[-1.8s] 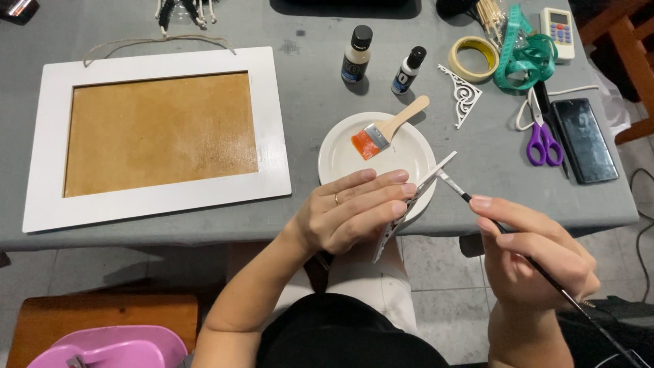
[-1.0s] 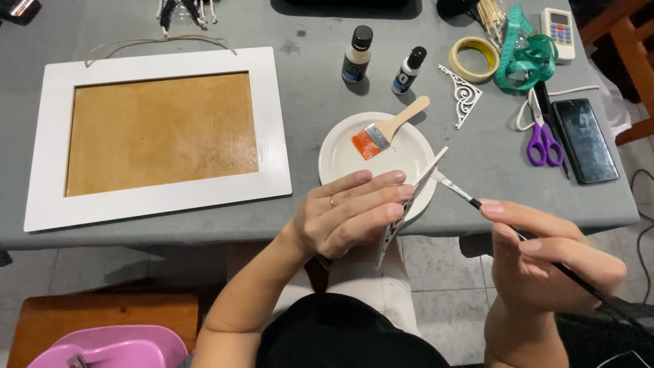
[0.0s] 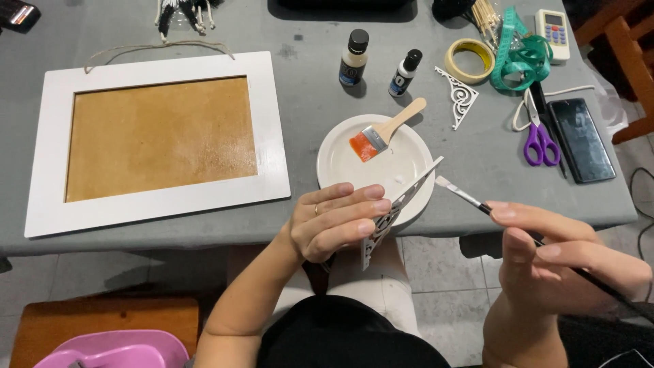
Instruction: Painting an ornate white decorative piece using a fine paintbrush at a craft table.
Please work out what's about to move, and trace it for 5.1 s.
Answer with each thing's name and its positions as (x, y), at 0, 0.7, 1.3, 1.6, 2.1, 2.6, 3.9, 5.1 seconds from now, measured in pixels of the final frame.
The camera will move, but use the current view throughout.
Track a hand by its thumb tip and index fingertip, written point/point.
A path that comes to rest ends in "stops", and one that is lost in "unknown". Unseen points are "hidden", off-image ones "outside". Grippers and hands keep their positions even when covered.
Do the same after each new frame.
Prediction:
white ornate corner piece: (391, 213) (383, 202) (350, 199) (351, 198) (368, 223) (372, 227) (390, 230) (382, 238)
fine black-handled paintbrush: (542, 245) (539, 242) (459, 189) (459, 188) (507, 270) (493, 267) (505, 265) (515, 269)
left hand: (360, 236)/(368, 225) (359, 228)/(365, 207) (360, 216)/(339, 186) (364, 217)/(342, 185) (366, 241)/(353, 223) (351, 240)/(358, 227) (362, 249)/(372, 251) (354, 259)/(368, 244)
right hand: (514, 229)/(552, 248) (512, 229)/(556, 240) (440, 181)/(453, 190) (435, 181)/(451, 189) (476, 245)/(512, 267) (464, 242)/(503, 266) (461, 243)/(486, 269) (475, 247)/(507, 263)

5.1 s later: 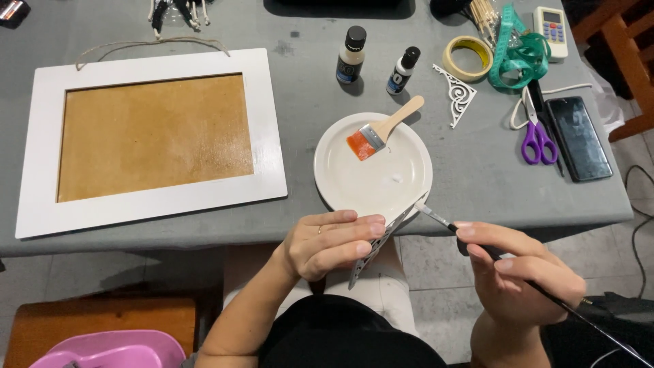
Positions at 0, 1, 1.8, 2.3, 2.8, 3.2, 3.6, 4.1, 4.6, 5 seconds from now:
white ornate corner piece: (380, 240) (374, 240) (367, 237) (362, 228) (362, 226) (363, 230) (365, 229) (367, 227) stops
fine black-handled paintbrush: (514, 272) (517, 277) (511, 278) (524, 239) (533, 240) (518, 245) (524, 250) (521, 254) (517, 250) (516, 261)
left hand: (352, 262)/(365, 247) (349, 261)/(358, 247) (370, 259)/(348, 232) (369, 249)/(341, 207) (369, 249)/(343, 206) (370, 254)/(344, 208) (372, 251)/(345, 206) (373, 250)/(349, 206) (377, 247)/(356, 199) (377, 246)/(353, 199)
right hand: (474, 249)/(506, 265) (480, 261)/(523, 279) (467, 254)/(508, 270) (489, 230)/(536, 238) (502, 224)/(547, 238) (477, 232)/(519, 240) (482, 232)/(527, 242) (473, 236)/(514, 244) (471, 234)/(515, 241) (463, 238)/(507, 250)

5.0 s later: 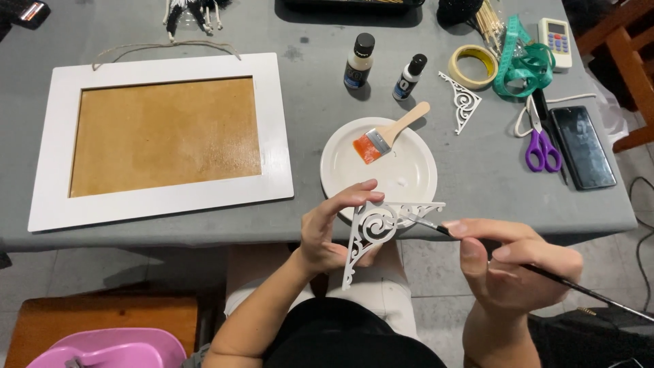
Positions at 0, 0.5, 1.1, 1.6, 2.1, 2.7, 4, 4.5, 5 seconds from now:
white ornate corner piece: (375, 225) (375, 225) (374, 222) (373, 220) (372, 213) (372, 211) (359, 185) stops
fine black-handled paintbrush: (519, 262) (518, 254) (544, 248) (550, 248) (532, 281) (516, 283) (534, 252) (549, 270) (524, 274)
left hand: (383, 246)/(361, 199) (383, 243)/(362, 199) (381, 242)/(361, 197) (380, 241)/(357, 194) (378, 233)/(354, 184) (378, 231)/(355, 183) (356, 199)/(355, 163) (352, 195)/(362, 166) (351, 197)/(363, 166)
right hand: (468, 239)/(511, 251) (477, 237)/(515, 248) (513, 230)/(558, 240) (515, 222)/(550, 238) (492, 253)/(520, 276) (476, 254)/(502, 272) (507, 232)/(540, 246) (530, 258)/(562, 271) (493, 250)/(522, 257)

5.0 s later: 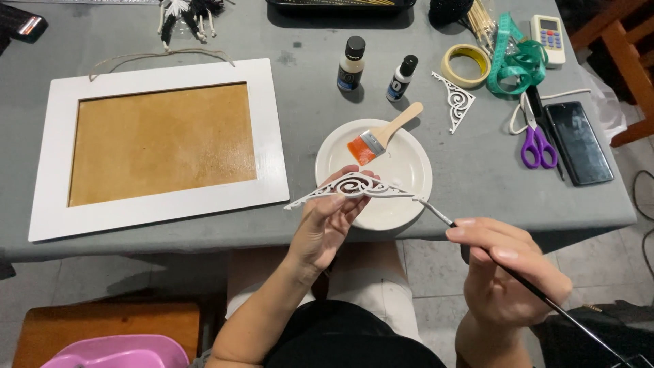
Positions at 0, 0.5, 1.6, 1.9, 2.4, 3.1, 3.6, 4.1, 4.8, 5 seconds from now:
white ornate corner piece: (353, 187) (341, 194) (347, 195) (350, 196) (350, 196) (347, 184) (346, 193) (355, 232) (388, 239) (389, 243)
fine black-handled paintbrush: (511, 272) (455, 283) (412, 282) (452, 278) (443, 276) (485, 260) (490, 220) (530, 283) (539, 243) (529, 241)
left hand: (343, 199)/(356, 168) (346, 215)/(330, 170) (353, 218)/(333, 172) (355, 217)/(338, 172) (356, 217)/(338, 172) (346, 198)/(339, 167) (355, 217)/(329, 167) (361, 260)/(331, 216) (367, 250)/(376, 275) (368, 249)/(376, 279)
right hand: (481, 248)/(509, 255) (434, 282)/(448, 286) (404, 287)/(404, 278) (432, 261)/(446, 262) (426, 260)/(433, 261) (471, 248)/(486, 249) (463, 201)/(475, 207) (517, 275)/(540, 278) (518, 244)/(552, 235) (503, 241)/(539, 230)

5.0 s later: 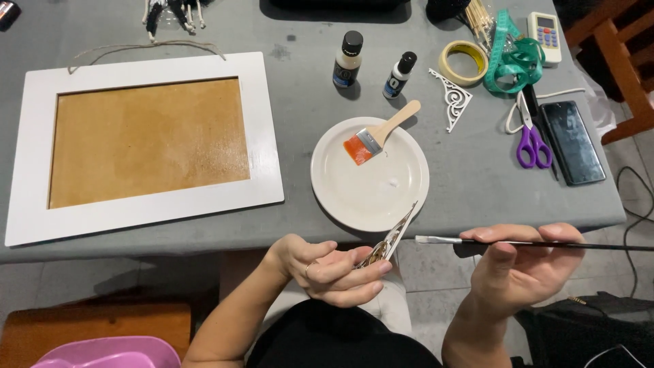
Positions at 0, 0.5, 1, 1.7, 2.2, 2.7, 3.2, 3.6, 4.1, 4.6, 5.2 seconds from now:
white ornate corner piece: (388, 244) (349, 205) (363, 192) (381, 194) (393, 222) (381, 195) (385, 185) (383, 180) (382, 182) (383, 180) (391, 176)
fine black-handled paintbrush: (531, 243) (551, 243) (441, 256) (439, 255) (467, 253) (477, 219) (457, 286) (436, 266) (439, 264) (419, 268) (421, 271)
left hand: (367, 250)/(376, 281) (355, 228)/(329, 178) (371, 216)/(337, 169) (342, 213)/(339, 191) (353, 213)/(362, 207) (356, 208)/(359, 197) (359, 203)/(357, 191) (356, 199)/(356, 188) (358, 199)/(359, 189) (361, 198)/(359, 189) (367, 195)/(365, 187)
right hand: (506, 243)/(541, 232) (552, 241)/(573, 251) (391, 274)/(409, 251) (404, 244)/(407, 245) (422, 239)/(427, 247) (446, 249)/(441, 214) (455, 287)/(463, 287) (426, 253)/(449, 266) (424, 246)/(447, 257) (401, 250)/(414, 254) (404, 251)/(414, 254)

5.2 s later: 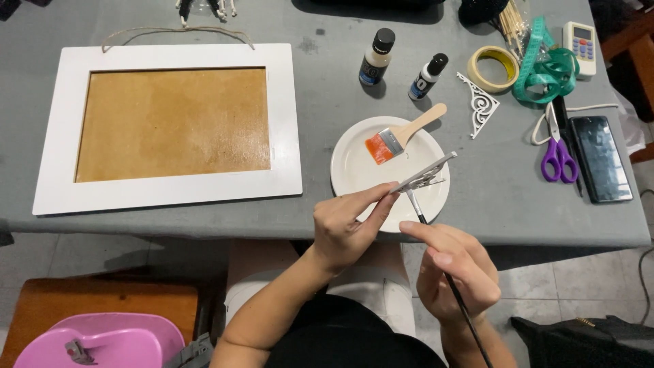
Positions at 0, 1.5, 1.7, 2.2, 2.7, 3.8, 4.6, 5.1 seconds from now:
white ornate corner piece: (419, 178) (418, 182) (418, 183) (420, 184) (422, 182) (402, 172) (381, 167) (392, 174)
fine black-handled paintbrush: (449, 276) (482, 274) (481, 275) (469, 278) (473, 279) (528, 258) (469, 207) (549, 259)
left hand: (392, 195)/(391, 186) (388, 202)/(389, 193) (389, 203)/(389, 195) (388, 203)/(391, 195) (391, 204)/(393, 194) (374, 193)/(375, 184) (357, 189)/(359, 181) (366, 193)/(365, 186)
right hand: (431, 254)/(442, 259) (474, 267)/(469, 242) (468, 258)/(462, 234) (449, 255)/(444, 235) (455, 256)/(444, 236) (531, 274)/(524, 241) (445, 195)/(454, 205) (522, 238)/(553, 251)

